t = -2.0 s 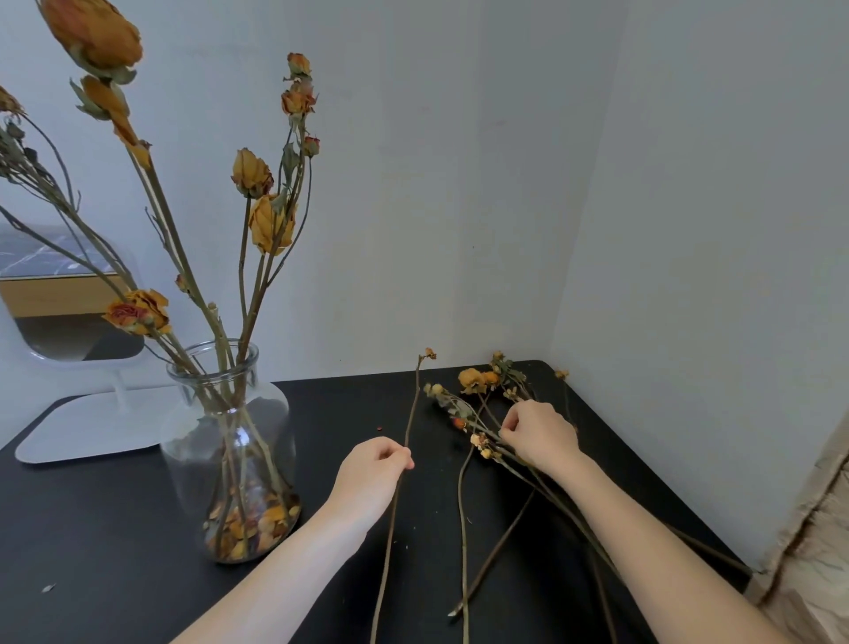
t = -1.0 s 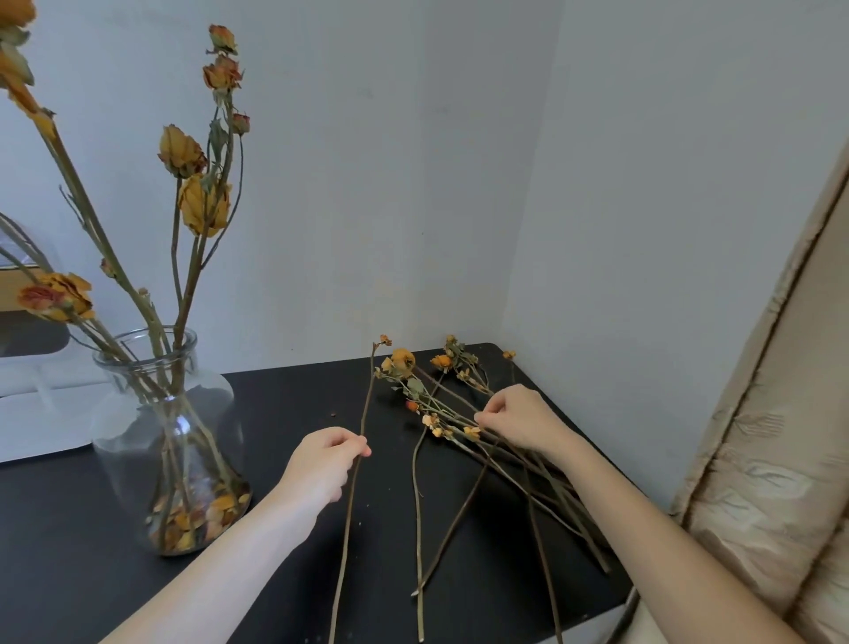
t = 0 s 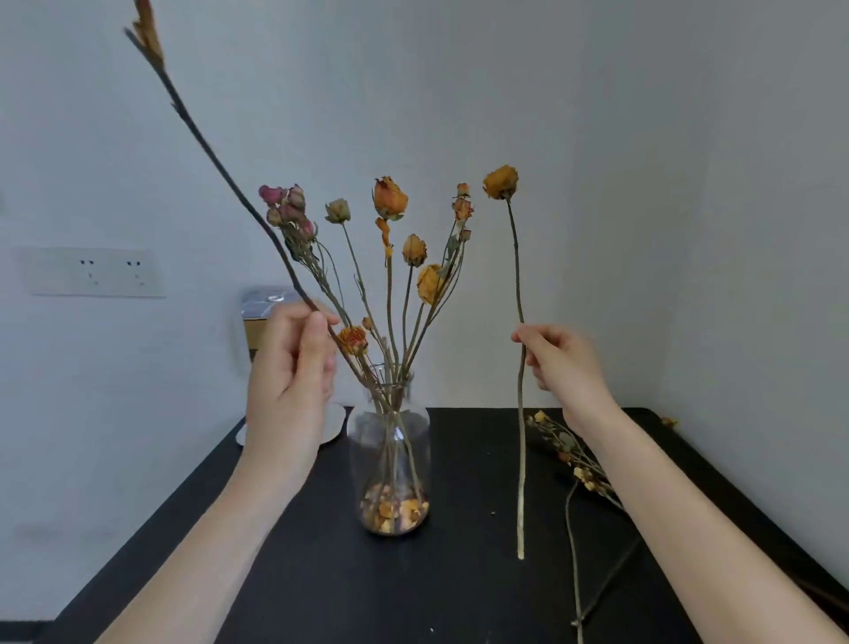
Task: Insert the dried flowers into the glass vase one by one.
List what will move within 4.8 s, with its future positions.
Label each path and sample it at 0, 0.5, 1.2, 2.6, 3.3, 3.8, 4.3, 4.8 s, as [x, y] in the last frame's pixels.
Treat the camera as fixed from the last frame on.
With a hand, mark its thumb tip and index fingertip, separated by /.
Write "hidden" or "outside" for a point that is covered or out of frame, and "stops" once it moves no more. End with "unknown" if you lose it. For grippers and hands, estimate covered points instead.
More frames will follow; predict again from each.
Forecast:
long thin dried stem with small orange bloom: [272, 239] [242, 203] [331, 258] [383, 330] hidden hidden hidden hidden
large yellow dried rose: [523, 356] [502, 361] [509, 367] [540, 282] [542, 208] [438, 225] [404, 323] [390, 330]
left hand: [323, 308]/[347, 324] [265, 228]/[286, 238] [340, 273]/[357, 281] [418, 393]/[374, 375] [406, 407]/[379, 374] [409, 405]/[378, 366] [409, 405]/[380, 369] [402, 404]/[371, 361]
right hand: [521, 326]/[510, 335] [497, 329]/[488, 338] [503, 339]/[495, 345] [538, 284]/[521, 295] [517, 235]/[497, 247] [415, 270]/[411, 282] [382, 345]/[386, 350] [383, 332]/[381, 338]

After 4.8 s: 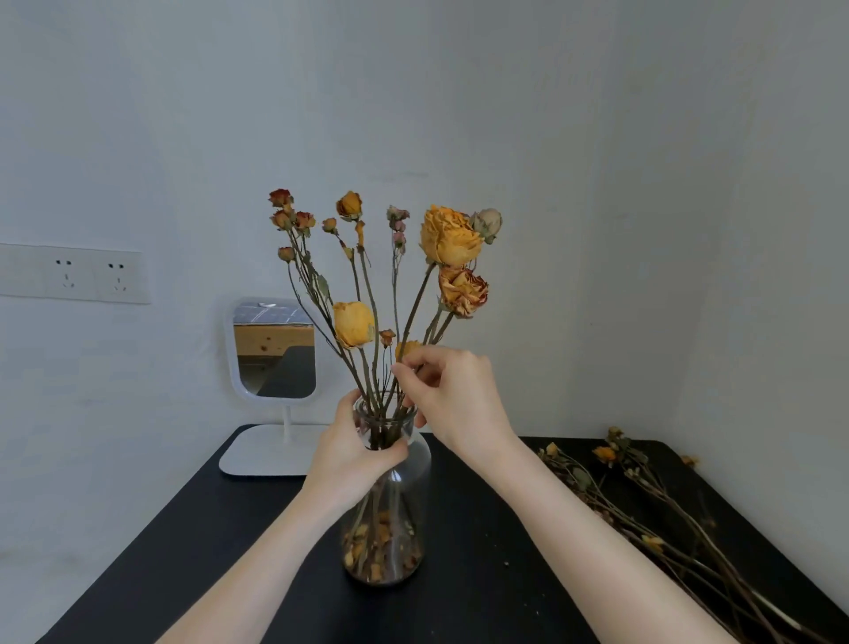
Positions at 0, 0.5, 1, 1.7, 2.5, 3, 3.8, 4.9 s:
large yellow dried rose: [402, 356] [390, 357] [384, 353] stops
long dark dried stem with small red-orange flower: hidden hidden hidden outside outside outside [740, 640] [661, 403]
short crooked dried stem with small yellow bud: hidden hidden hidden [716, 523] [730, 516] [737, 512] [731, 514] [655, 415]
left hand: [412, 440]/[377, 388] [415, 445]/[369, 396] [520, 559]/[528, 566] [678, 584]/[649, 591] [686, 586]/[675, 606] [672, 560]/[670, 583] [707, 577]/[669, 581] [609, 481]/[614, 504]
right hand: [397, 362]/[393, 367] [388, 369]/[390, 350] [581, 456]/[577, 461] [720, 561]/[739, 581] [736, 530]/[745, 551] [745, 528]/[756, 548] [739, 527]/[746, 542] [659, 446]/[654, 448]

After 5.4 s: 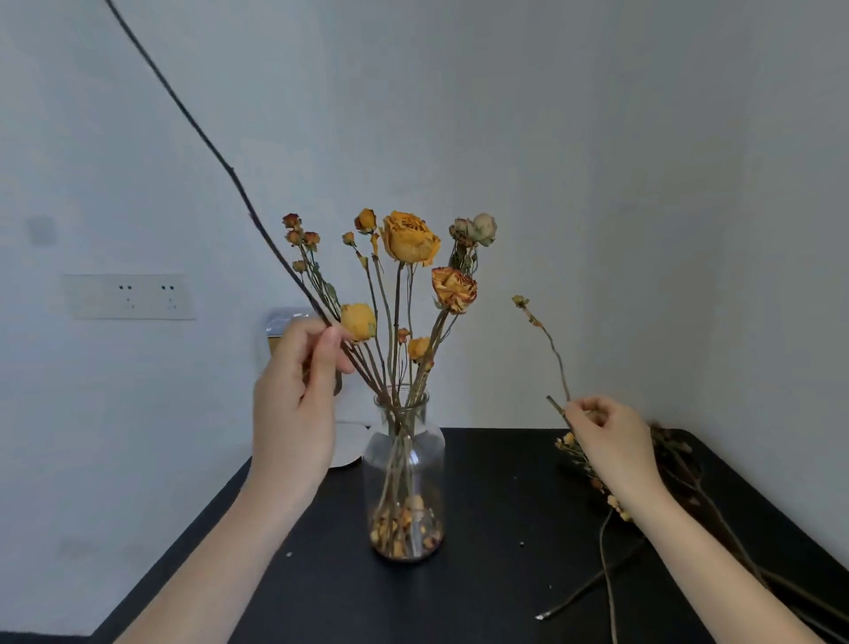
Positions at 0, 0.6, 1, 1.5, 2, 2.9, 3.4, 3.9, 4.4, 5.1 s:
long dark dried stem with small red-orange flower: [245, 199] [286, 192] [385, 288] [408, 326] [408, 326] hidden hidden hidden hidden hidden
short crooked dried stem with small yellow bud: [561, 372] [547, 371] [549, 378] [546, 378] [560, 342] [528, 332] [513, 336] [495, 327] [452, 346] [426, 364]
left hand: [333, 327]/[356, 339] [341, 306]/[357, 321] [400, 351]/[398, 348] [408, 394]/[396, 420] [435, 416]/[398, 397] [426, 435]/[402, 394] [426, 432]/[394, 386] [426, 433]/[390, 382] [426, 432]/[400, 386] [431, 430]/[399, 383]
right hand: [564, 404]/[561, 408] [549, 406]/[547, 407] [552, 413]/[551, 417] [546, 413]/[546, 414] [516, 373]/[516, 373] [471, 355]/[463, 355] [460, 363]/[449, 365] [444, 365]/[436, 373] [422, 367]/[426, 365] [413, 372]/[415, 372]

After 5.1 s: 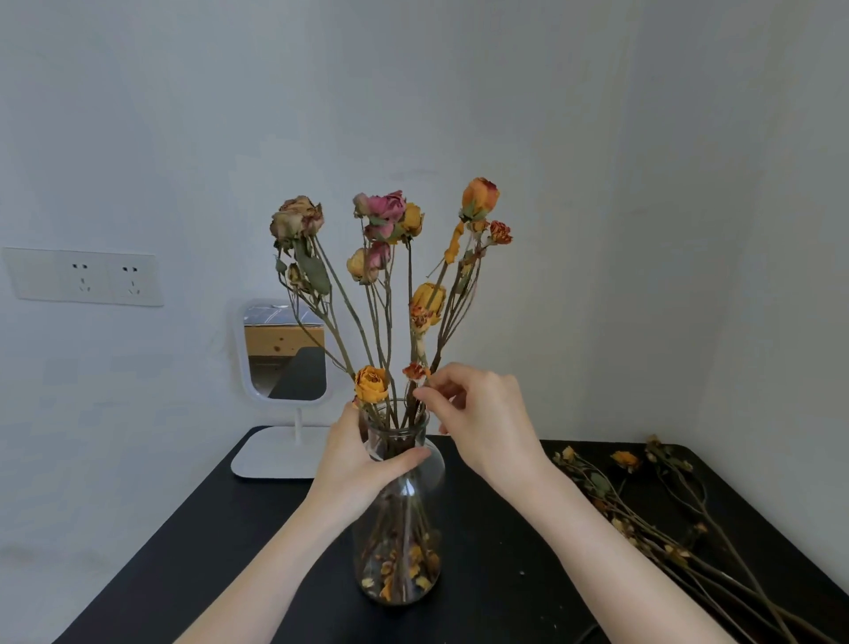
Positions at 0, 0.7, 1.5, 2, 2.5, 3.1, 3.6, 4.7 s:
short crooked dried stem with small yellow bud: [424, 372] [413, 378] [404, 354] stops
short dried stem with red rosebud: [626, 599] [626, 599] [626, 599] [626, 599] [626, 599] [626, 599] hidden [625, 573]
branched dried stem with small buds and leaves: [720, 531] [720, 531] [771, 600] [765, 604] [802, 541] [827, 540] [826, 537] [805, 539]
leafy dried spray with small pale orange blooms: hidden hidden [676, 561] [676, 561] [676, 561] [684, 561] [693, 566] [679, 563]
left hand: [431, 450]/[396, 394] [415, 456]/[374, 397] [611, 547]/[602, 557] [620, 549]/[602, 551] [702, 555]/[699, 545] [724, 591]/[744, 576] [726, 600]/[782, 579] [642, 561]/[626, 570]
right hand: [415, 385]/[417, 384] [414, 388]/[416, 385] [735, 549]/[734, 550] [737, 573]/[750, 582] [781, 525]/[786, 540] [806, 521]/[811, 535] [807, 515]/[809, 525] [787, 520]/[789, 535]

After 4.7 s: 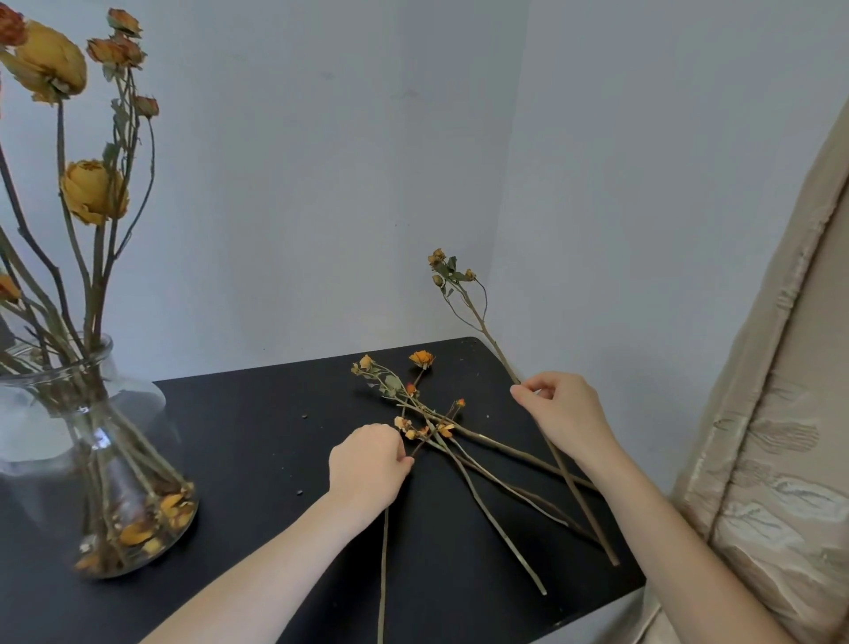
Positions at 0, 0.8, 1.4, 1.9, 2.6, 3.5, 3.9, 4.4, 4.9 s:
short dried stem with red rosebud: [409, 458] [120, 405] outside outside outside outside outside outside outside
branched dried stem with small buds and leaves: [523, 394] [368, 345] [249, 381] [258, 427] [279, 456] [249, 425] [225, 400] [250, 378] [249, 356]
left hand: [413, 446]/[401, 457] [59, 442]/[64, 446] [92, 411]/[99, 393] outside outside outside outside outside outside
right hand: [515, 382]/[515, 394] [382, 336]/[386, 331] [292, 352]/[302, 342] [305, 381]/[309, 378] [329, 392]/[329, 397] [306, 366]/[317, 359] [290, 353]/[299, 348] [300, 351]/[310, 343] [297, 341]/[306, 333]

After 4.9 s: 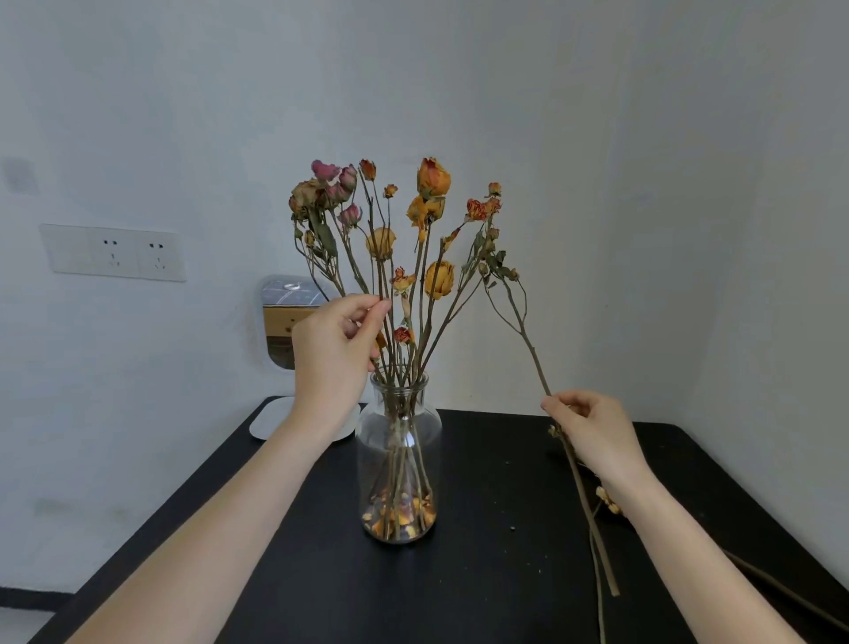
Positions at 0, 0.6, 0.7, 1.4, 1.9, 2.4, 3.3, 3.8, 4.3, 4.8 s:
short dried stem with red rosebud: [381, 281] [393, 359] [399, 390] hidden hidden hidden hidden hidden hidden hidden
branched dried stem with small buds and leaves: [550, 402] [536, 408] [536, 405] [610, 234] [603, 205] [549, 208] [482, 208] [427, 289] [425, 306] [424, 310]
left hand: [384, 302]/[388, 297] [403, 359]/[397, 354] [397, 379]/[386, 377] [427, 403]/[402, 377] [426, 405]/[393, 360] [425, 411]/[390, 357] [414, 408]/[394, 366] [414, 414]/[399, 373] [416, 411]/[401, 369] [416, 410]/[393, 368]
right hand: [543, 396]/[545, 390] [529, 401]/[531, 400] [529, 399]/[530, 397] [549, 295]/[533, 302] [536, 262]/[516, 272] [485, 276]/[468, 286] [434, 271]/[440, 289] [391, 348]/[400, 354] [397, 339]/[403, 345] [433, 349]/[436, 354]

